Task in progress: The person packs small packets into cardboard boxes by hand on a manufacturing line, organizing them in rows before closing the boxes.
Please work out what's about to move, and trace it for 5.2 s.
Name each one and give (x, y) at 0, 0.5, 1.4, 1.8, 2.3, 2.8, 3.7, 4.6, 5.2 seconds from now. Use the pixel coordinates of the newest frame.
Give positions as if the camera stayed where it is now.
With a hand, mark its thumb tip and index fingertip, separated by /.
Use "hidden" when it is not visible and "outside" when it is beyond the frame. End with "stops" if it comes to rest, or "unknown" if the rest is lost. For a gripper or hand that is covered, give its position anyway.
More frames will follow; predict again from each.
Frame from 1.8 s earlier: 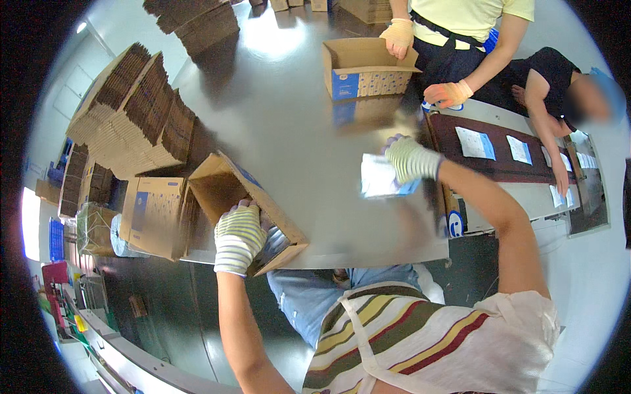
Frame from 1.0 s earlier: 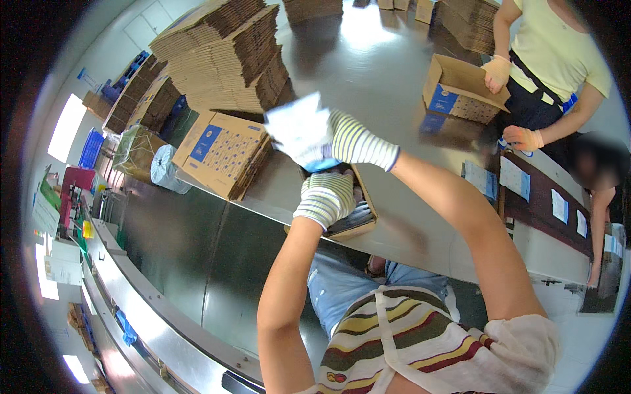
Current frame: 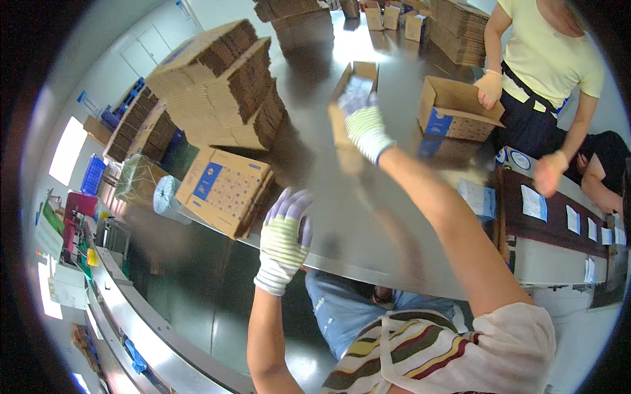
brown cardboard box with blue label: (353, 103) (361, 23) stops
brown cardboard box with blue label: (223, 189) (213, 191) (212, 202) (297, 232) (390, 230) (390, 236) (401, 247) (355, 247) (374, 229)
left hand: (305, 221)/(310, 199) (267, 198)/(253, 165) (245, 205)/(248, 192) (225, 282)/(205, 265) (297, 263)/(277, 241) (306, 259)/(294, 241) (305, 236)/(290, 232) (291, 260)/(272, 235) (316, 255)/(296, 225)
right hand: (348, 128)/(349, 109) (366, 229)/(369, 202) (366, 228)/(369, 206) (396, 184)/(387, 173) (594, 295)/(615, 254) (466, 213)/(469, 188) (448, 228)/(441, 215) (417, 216)/(412, 192) (388, 246)/(407, 236)

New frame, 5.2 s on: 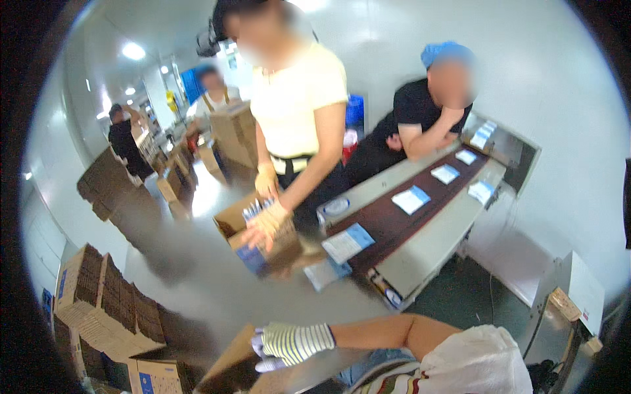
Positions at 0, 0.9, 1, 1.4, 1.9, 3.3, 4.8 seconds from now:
brown cardboard box with blue label: (242, 366) (199, 374) (187, 360) (236, 383) (243, 378) (215, 358) (225, 357)
left hand: outside/(200, 391) (225, 386)/(203, 381) (220, 388)/(200, 380) (277, 388)/(271, 377) outside (268, 387)/(260, 382) (274, 377)/(235, 360)
right hand: (261, 370)/(272, 353) (239, 350)/(223, 315) (237, 354)/(224, 319) (240, 381)/(231, 375) (253, 383)/(245, 378) (245, 382)/(226, 355) (317, 256)/(311, 247)

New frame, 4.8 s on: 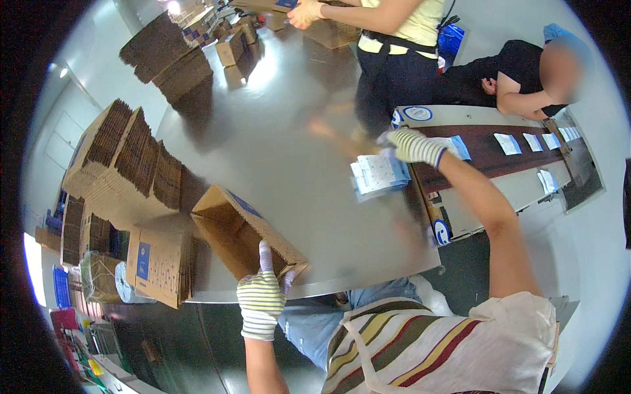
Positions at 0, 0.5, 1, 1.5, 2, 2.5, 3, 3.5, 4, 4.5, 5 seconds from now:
brown cardboard box with blue label: (246, 236) (247, 235) (242, 237) (237, 221) (257, 229) (244, 226) (242, 232) (241, 231) (243, 229) (252, 229) (253, 231)
bunch of white and blue packets: (380, 172) (381, 171) (343, 244) (248, 247) (270, 259) hidden hidden hidden hidden hidden hidden
bunch of white and blue packets: hidden hidden hidden (379, 175) (379, 175) (379, 175) (379, 175) (379, 175) (359, 228) (209, 242) (245, 238)
left hand: (293, 274)/(258, 242) (293, 271)/(266, 242) (293, 276)/(277, 251) (296, 269)/(289, 258) (266, 229)/(264, 227) (273, 255)/(272, 251) (273, 248)/(266, 250) (275, 249)/(267, 250) (281, 245)/(272, 250) (283, 244)/(276, 243) (238, 203)/(232, 201)
right hand: (386, 155)/(382, 144) (389, 161)/(374, 153) (352, 236)/(340, 223) (261, 237)/(251, 227) (286, 283)/(266, 239) (285, 277)/(274, 255) (369, 197)/(367, 178) (401, 147)/(386, 140) (373, 228)/(357, 202) (238, 234)/(222, 222) (264, 234)/(245, 195)

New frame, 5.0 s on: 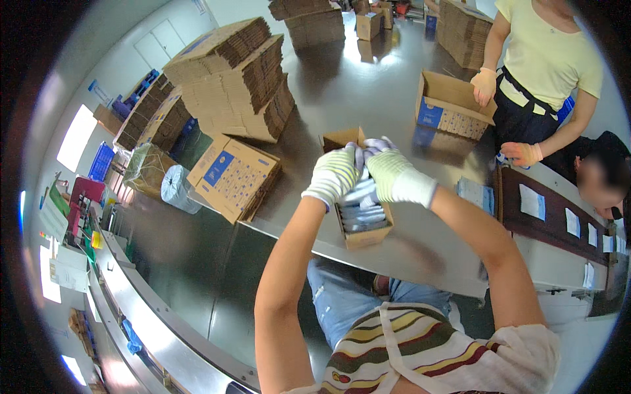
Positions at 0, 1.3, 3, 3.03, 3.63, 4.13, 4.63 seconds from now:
brown cardboard box with blue label: (356, 189) (364, 185) (359, 205) (357, 206) (359, 184) (372, 73) (391, 15)
bunch of white and blue packets: (360, 189) (365, 216) hidden hidden hidden hidden hidden
bunch of white and blue packets: (475, 195) (475, 195) (325, 157) (323, 157) (352, 171) (374, 62) hidden
left hand: (356, 158)/(350, 154) (354, 205)/(346, 187) (370, 200)/(358, 184) (368, 200)/(356, 185) (373, 216)/(369, 203) (314, 218)/(315, 194) (274, 189)/(266, 159)
right hand: (366, 196)/(364, 155) (485, 192)/(488, 182) (339, 169)/(339, 138) (340, 171)/(337, 139) (364, 258)/(356, 231) (360, 121)/(363, 94) (383, 256)/(389, 228)

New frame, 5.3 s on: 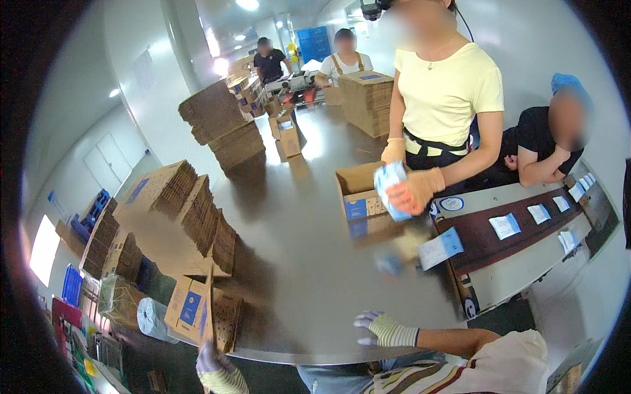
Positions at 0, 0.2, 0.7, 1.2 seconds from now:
brown cardboard box with blue label: (209, 310) (260, 337) (314, 332) (312, 316)
left hand: (219, 350)/(207, 340) (213, 369)/(212, 359) (250, 338)/(231, 331) (284, 345)/(269, 322)
right hand: (360, 339)/(357, 320) (351, 302)/(350, 279) (362, 299)/(354, 296) (347, 298)/(349, 264)

